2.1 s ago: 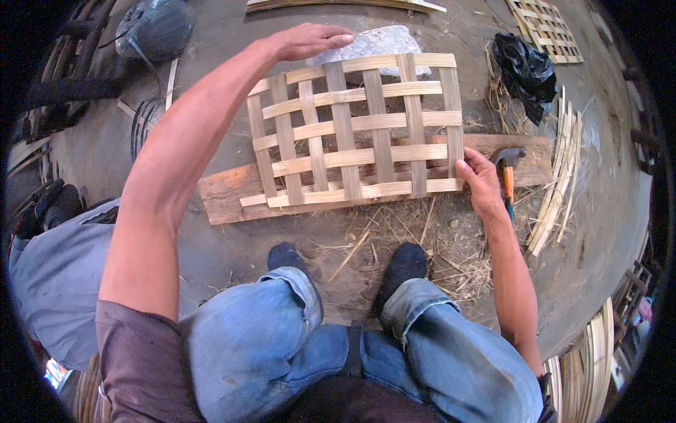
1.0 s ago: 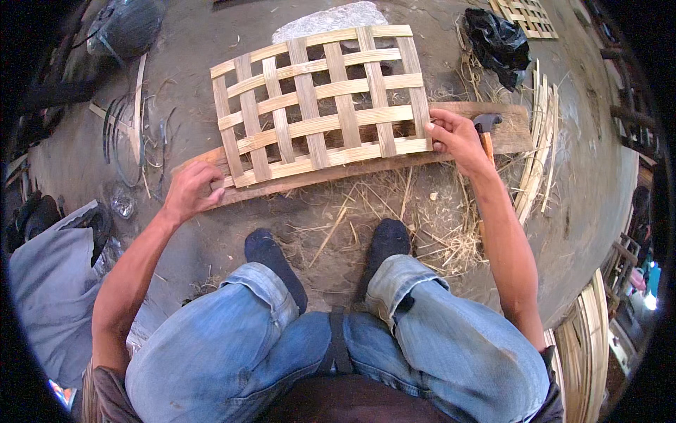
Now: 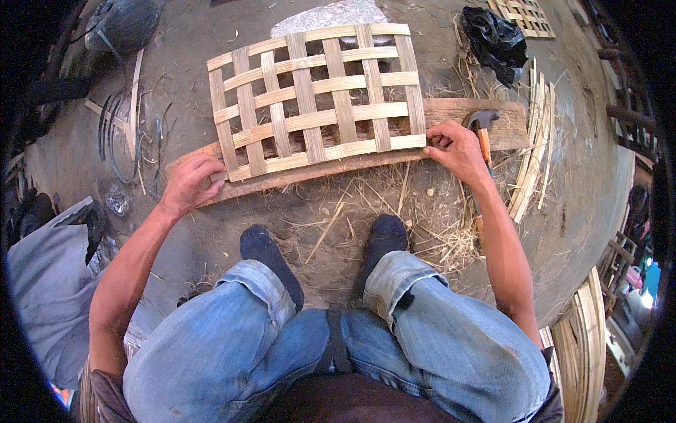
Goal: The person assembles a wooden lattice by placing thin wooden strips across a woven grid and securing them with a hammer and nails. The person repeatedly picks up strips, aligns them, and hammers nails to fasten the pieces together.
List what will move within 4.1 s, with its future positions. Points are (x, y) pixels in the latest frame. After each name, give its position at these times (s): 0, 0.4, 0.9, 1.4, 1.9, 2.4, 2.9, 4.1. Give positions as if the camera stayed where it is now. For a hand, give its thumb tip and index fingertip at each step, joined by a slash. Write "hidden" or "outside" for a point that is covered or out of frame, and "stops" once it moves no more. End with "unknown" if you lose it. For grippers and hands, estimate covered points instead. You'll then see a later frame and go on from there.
left hand: (217, 185)/(221, 170) (221, 183)/(219, 163) (241, 180)/(244, 165) (236, 179)/(241, 165) (222, 182)/(220, 167) (219, 178)/(217, 169) (214, 180)/(215, 169) (217, 181)/(220, 172)
right hand: (431, 152)/(431, 136) (434, 145)/(433, 130) (441, 145)/(438, 131) (442, 141)/(440, 128) (440, 142)/(440, 128) (437, 143)/(438, 131) stops

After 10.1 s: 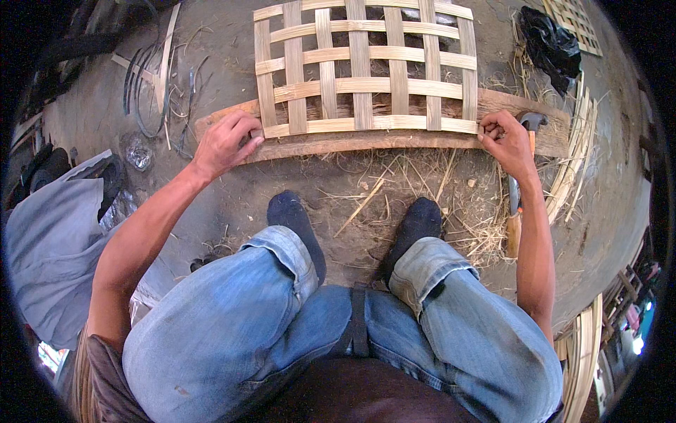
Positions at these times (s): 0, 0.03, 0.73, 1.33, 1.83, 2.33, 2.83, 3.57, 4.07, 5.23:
left hand: (257, 139)/(256, 127) (257, 139)/(255, 127) (254, 137)/(254, 124) (253, 137)/(252, 123) (236, 121)/(234, 110) (215, 143)/(211, 134) (219, 130)/(217, 122) (217, 134)/(216, 128) (218, 129)/(217, 123) (200, 120)/(200, 116)
right hand: (482, 136)/(485, 123) (482, 137)/(485, 123) (483, 134)/(484, 123) (481, 131)/(482, 119) (563, 66)/(562, 63) (545, 53)/(546, 46) (544, 56)/(549, 51) (555, 67)/(559, 61) (562, 88)/(557, 88) (572, 194)/(572, 196)

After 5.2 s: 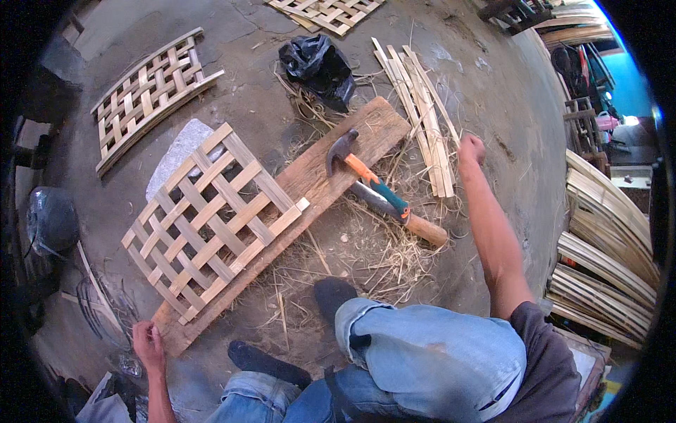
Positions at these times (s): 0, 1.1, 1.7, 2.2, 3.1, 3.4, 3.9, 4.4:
long bamboo strip with a node: hidden hidden (423, 80) (414, 55) (176, 254) (168, 235) (238, 277) (242, 266)
thin bamboo sliver: (436, 97) (434, 56) hidden hidden hidden hidden hidden hidden
left hand: (152, 328)/(150, 326) (153, 336)/(149, 334) (155, 333)/(152, 331) (154, 332)/(152, 330) (191, 264)/(198, 253) (202, 289)/(196, 264) (144, 326)/(153, 316) (183, 321)/(181, 313)
right hand: (462, 135)/(464, 135) (475, 96)/(477, 92) (444, 105)/(431, 112) (420, 111)/(406, 111) (280, 313)/(280, 321) (288, 281)/(278, 277) (352, 207)/(350, 213) (328, 188)/(325, 189)

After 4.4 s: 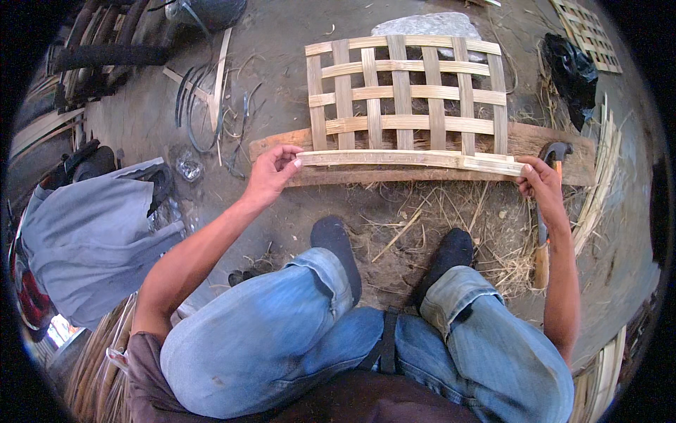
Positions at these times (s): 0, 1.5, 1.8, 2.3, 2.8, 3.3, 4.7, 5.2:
long bamboo strip with a node: (412, 160) (416, 157) (412, 156) (410, 157) (409, 157) (410, 156) (382, 150) (382, 150)
left hand: (298, 160)/(300, 153) (294, 170)/(294, 153) (295, 173)/(295, 155) (296, 171)/(296, 155) (296, 171)/(296, 155) (297, 171)/(296, 153) (264, 152)/(263, 145) (256, 165)/(256, 157)
right hand: (524, 167)/(518, 165) (511, 172)/(515, 156) (515, 173)/(518, 155) (517, 174)/(520, 156) (517, 173)/(520, 156) (520, 178)/(526, 156) (326, 398)/(336, 422) (407, 338)/(402, 342)

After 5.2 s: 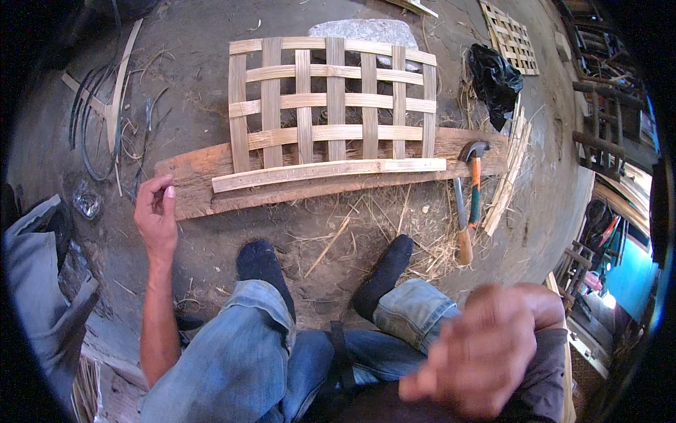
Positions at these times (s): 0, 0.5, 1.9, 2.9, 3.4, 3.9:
long bamboo strip with a node: (333, 168) (337, 170) (357, 172) (363, 168) stops
left hand: (167, 188)/(166, 178) (211, 204)/(205, 179) (464, 332)/(458, 306) (208, 183)/(210, 175) (204, 186)/(205, 177) (193, 191)/(195, 183)
right hand: (420, 355)/(424, 361) (453, 168)/(455, 159) (267, 272)/(264, 269) (454, 381)/(472, 380) (427, 421)/outside (406, 368)/(421, 356)

